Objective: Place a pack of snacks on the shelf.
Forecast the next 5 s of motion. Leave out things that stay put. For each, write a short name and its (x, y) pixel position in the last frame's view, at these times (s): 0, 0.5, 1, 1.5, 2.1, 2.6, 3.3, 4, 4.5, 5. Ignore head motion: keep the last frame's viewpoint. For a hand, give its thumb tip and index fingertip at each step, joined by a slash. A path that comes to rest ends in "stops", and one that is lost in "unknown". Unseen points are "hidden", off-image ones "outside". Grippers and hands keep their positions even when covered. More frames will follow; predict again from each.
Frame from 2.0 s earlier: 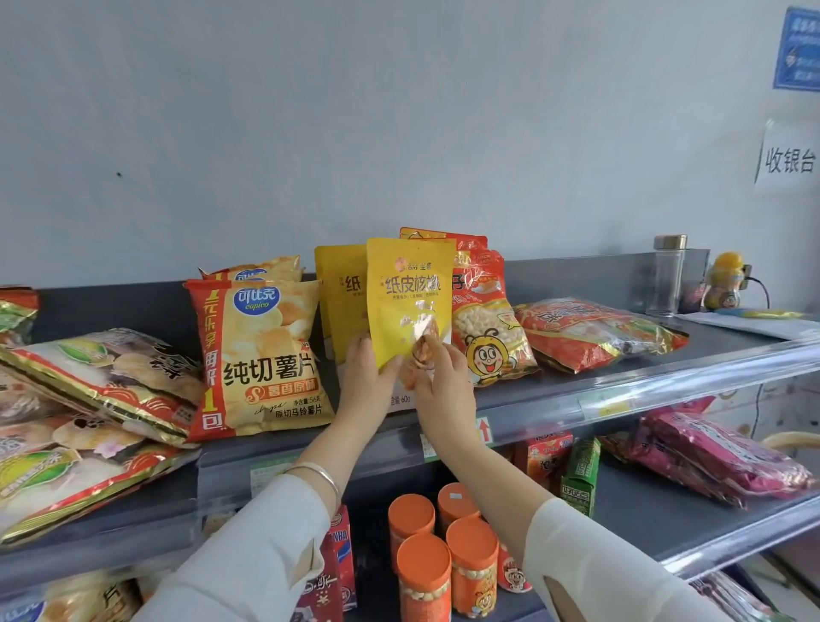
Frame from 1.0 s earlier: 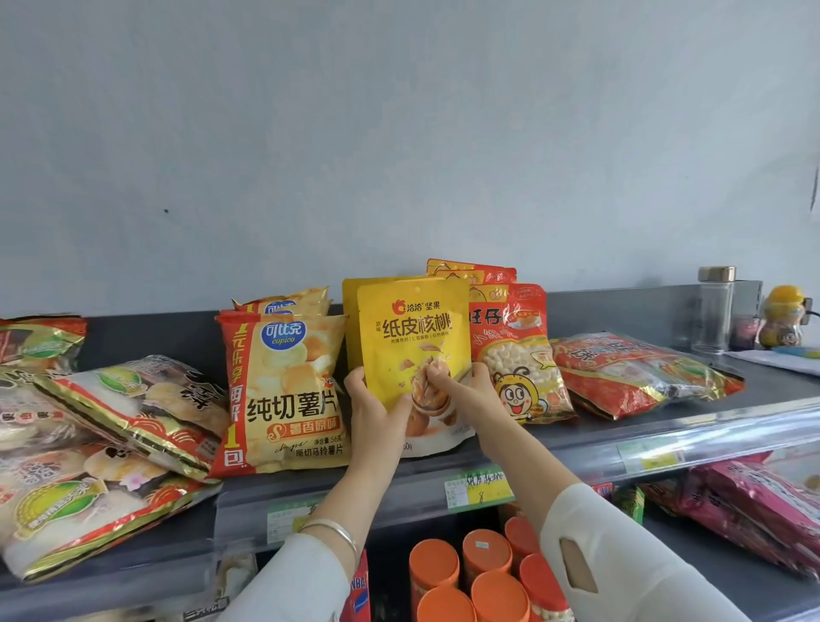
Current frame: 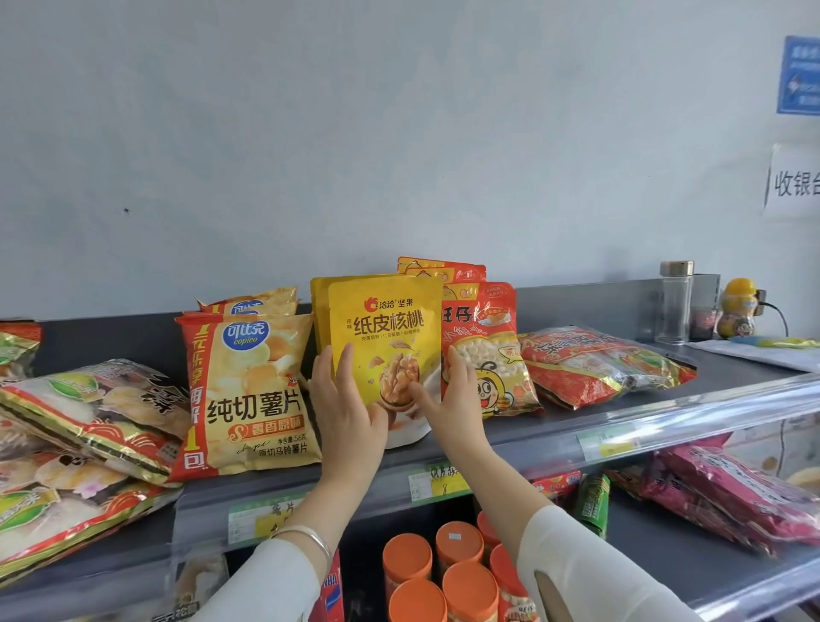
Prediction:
red mini bun snack bag: (488, 349) (478, 345) (470, 327) (464, 334) (469, 335) (472, 334) (481, 328) (490, 330) stops
red rice cracker bag: (602, 364) (602, 364) (602, 364) (602, 364) (602, 364) (602, 364) (611, 356) (631, 357) stops
left hand: (367, 404)/(354, 340) (494, 400)/(494, 353) (476, 391)/(490, 333) (450, 327)/(410, 347) (446, 321)/(436, 339) (457, 320)/(434, 334) (509, 385)/(511, 344) (450, 372)/(456, 346) (425, 388)/(438, 363) (585, 388)/(596, 348)
right hand: (409, 379)/(447, 343) (514, 373)/(518, 348) (493, 382)/(502, 329) (475, 385)/(487, 324) (483, 380)/(491, 322) (489, 381)/(495, 323) (559, 382)/(545, 355) (462, 360)/(456, 336) (436, 354)/(437, 333) (619, 349)/(627, 330)

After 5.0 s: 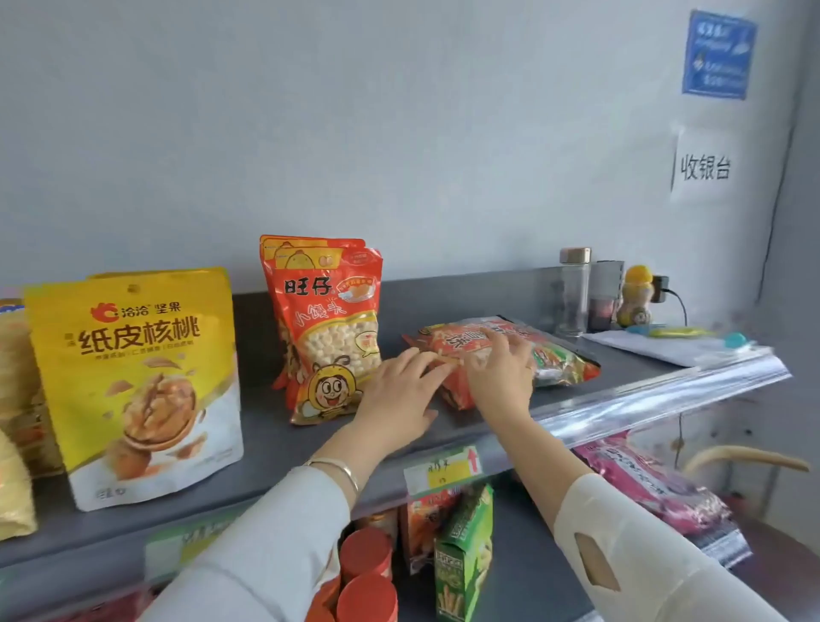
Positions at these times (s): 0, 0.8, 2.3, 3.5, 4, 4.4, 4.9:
red rice cracker bag: (506, 355) (511, 347) outside hidden outside outside outside
left hand: (435, 400)/(450, 352) (500, 376)/(531, 358) unknown
right hand: (475, 353)/(490, 329) (514, 332)/(503, 355) outside unknown

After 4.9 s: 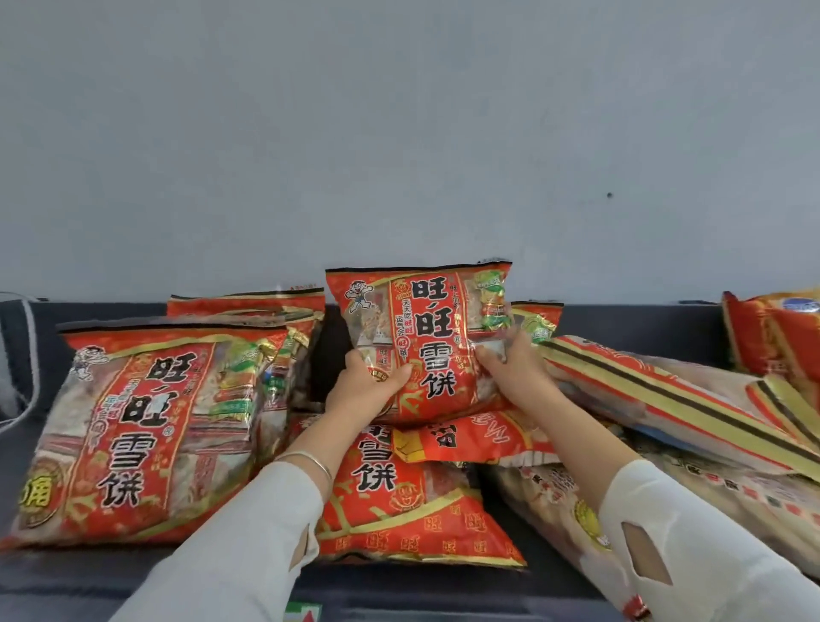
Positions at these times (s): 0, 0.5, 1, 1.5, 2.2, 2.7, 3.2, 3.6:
red rice cracker bag: (423, 341) (446, 340) (444, 336) stops
beige large rice cracker bag: (779, 405) (779, 405) (779, 405) (779, 405) (706, 369) (727, 377) (691, 356) (743, 385)
beige large rice cracker bag: (666, 400) (666, 400) (666, 400) (727, 406) (702, 430) (734, 436) (741, 442) (741, 442)
left hand: (410, 361)/(362, 352) (437, 366)/(383, 352) (512, 372)/(501, 345) (592, 356)/(580, 331) (659, 366)/(636, 399) (672, 348)/(647, 379) (640, 287)/(599, 337) (629, 374)/(634, 358)
right hand: (479, 348)/(499, 338) (514, 357)/(529, 314) (520, 405)/(515, 343) (663, 388)/(653, 401) (773, 375)/(750, 365) (760, 373)/(769, 403) (664, 355)/(664, 372) (699, 350)/(687, 363)

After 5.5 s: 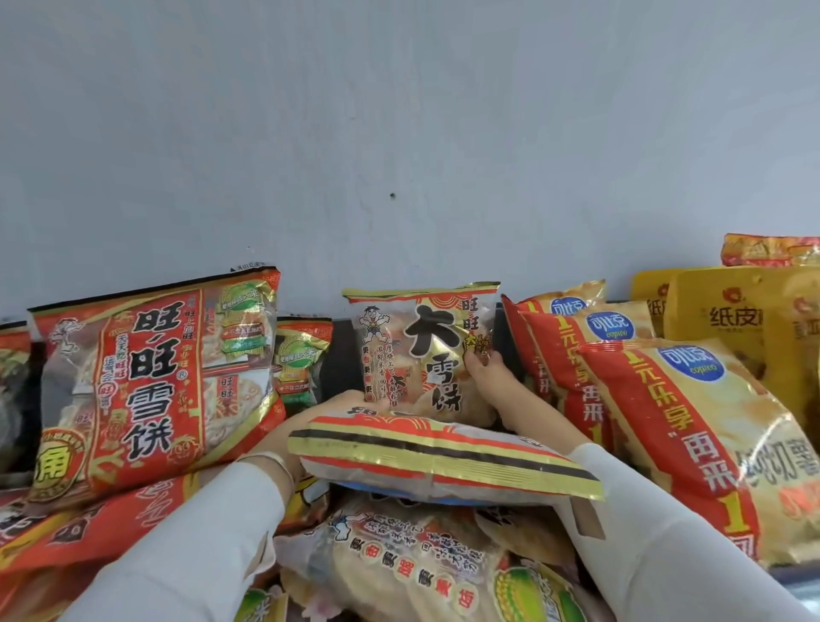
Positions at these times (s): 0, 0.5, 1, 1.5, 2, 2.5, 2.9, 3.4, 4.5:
beige large rice cracker bag: (423, 355) (427, 325) (431, 288) stops
beige large rice cracker bag: (438, 457) (438, 457) (439, 443) (423, 433) (434, 396) (438, 291) (416, 276) (319, 280) (439, 372)

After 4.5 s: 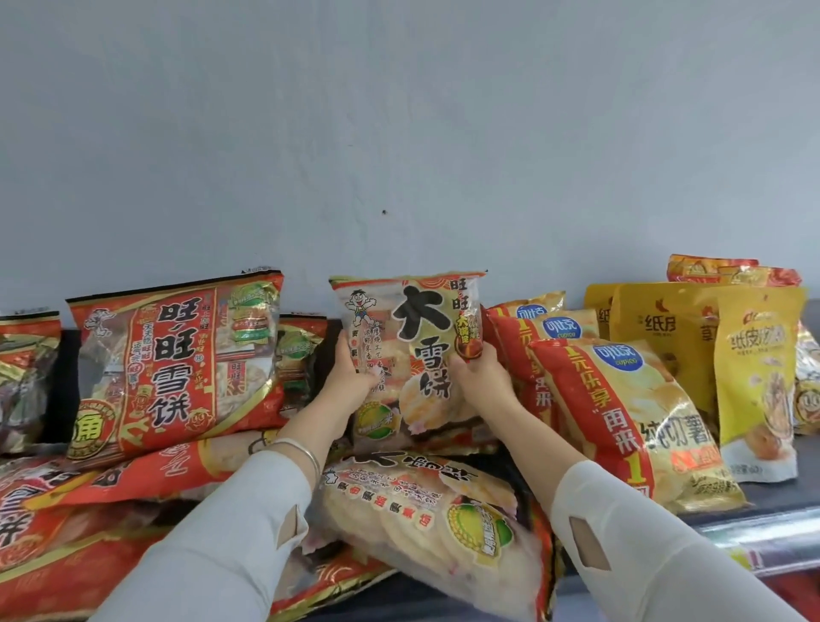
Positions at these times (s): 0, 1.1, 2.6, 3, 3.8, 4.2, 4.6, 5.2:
beige large rice cracker bag: (413, 357) (423, 368) (420, 303) stops
beige large rice cracker bag: (433, 526) (433, 526) (427, 492) (425, 467) (426, 384) (442, 397) (441, 403) (446, 397)
left hand: (385, 371)/(351, 326) (396, 417)/(371, 403) (395, 428)/(372, 474) (417, 446)/(348, 420) (396, 411)/(357, 375) (418, 411)/(372, 372) (413, 426)/(370, 383) (321, 490)/(325, 458)
right hand: (453, 352)/(472, 343) (466, 409)/(475, 403) (445, 453)/(454, 463) (472, 420)/(478, 414) (477, 391)/(506, 344) (470, 415)/(519, 378) (475, 432)/(513, 391) (374, 497)/(365, 469)

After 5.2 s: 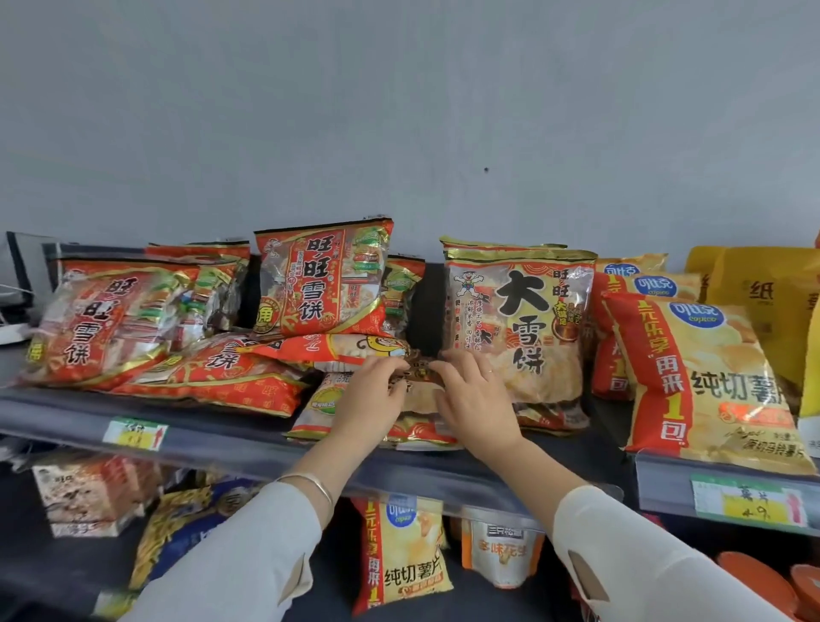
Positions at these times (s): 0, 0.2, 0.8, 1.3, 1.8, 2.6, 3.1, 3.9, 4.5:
red rice cracker bag: (322, 280) (322, 280) (297, 274) (296, 282) (296, 282) (296, 282) (296, 282) hidden hidden
red mini bun snack bag: (331, 350) (320, 348) (325, 345) (350, 343) (342, 293) (360, 306) (601, 247) outside outside
left hand: (402, 376)/(408, 357) (361, 359)/(368, 339) (314, 310)/(320, 299) (297, 290)/(334, 325) (350, 309)/(357, 308) (343, 279)/(335, 283) (570, 268)/(567, 260) outside outside
right hand: (440, 389)/(437, 372) (382, 370)/(383, 344) (339, 347)/(342, 334) (390, 335)/(388, 320) (372, 313)/(378, 301) (384, 303)/(410, 294) (648, 262)/(692, 265) outside outside

